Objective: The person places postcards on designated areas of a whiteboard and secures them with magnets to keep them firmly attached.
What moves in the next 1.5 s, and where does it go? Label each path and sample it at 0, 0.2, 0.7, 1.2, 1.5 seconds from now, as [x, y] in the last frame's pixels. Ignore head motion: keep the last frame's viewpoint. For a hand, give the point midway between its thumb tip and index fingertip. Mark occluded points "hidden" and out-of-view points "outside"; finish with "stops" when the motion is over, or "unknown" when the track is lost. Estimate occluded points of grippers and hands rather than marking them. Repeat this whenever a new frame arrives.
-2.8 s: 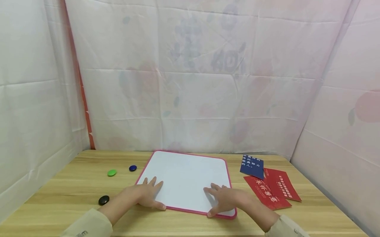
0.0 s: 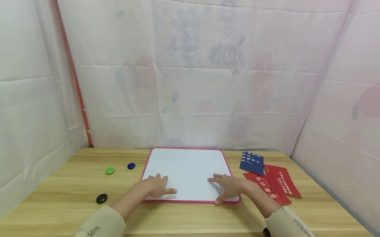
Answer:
left hand: [173, 188] [176, 179] [168, 165] [158, 180] [158, 182]

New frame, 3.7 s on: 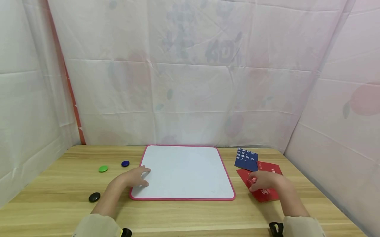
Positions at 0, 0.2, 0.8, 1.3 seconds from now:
red postcard with four large characters: [259, 186] [249, 185] [248, 184] hidden

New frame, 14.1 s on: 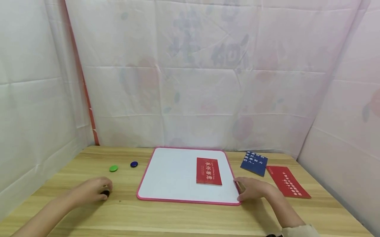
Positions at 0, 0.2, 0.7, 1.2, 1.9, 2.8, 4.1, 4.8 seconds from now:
black round magnet: [105, 194] [105, 193] [106, 191] [123, 180] [149, 171] [168, 165] [185, 162] [189, 163]
left hand: [110, 198] [108, 199] [109, 197] [127, 187] [153, 176] [172, 170] [189, 167] [193, 168]

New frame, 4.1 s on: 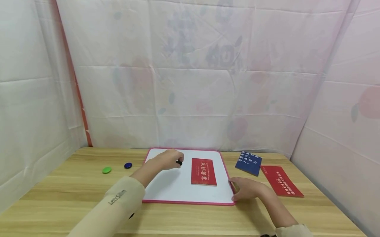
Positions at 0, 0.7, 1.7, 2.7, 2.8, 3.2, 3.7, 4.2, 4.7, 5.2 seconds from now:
black round magnet: [179, 163] [184, 164] [192, 165] [202, 164] stops
left hand: [184, 168] [188, 169] [196, 170] [205, 168] [206, 167] [206, 167] [206, 167] [203, 168] stops

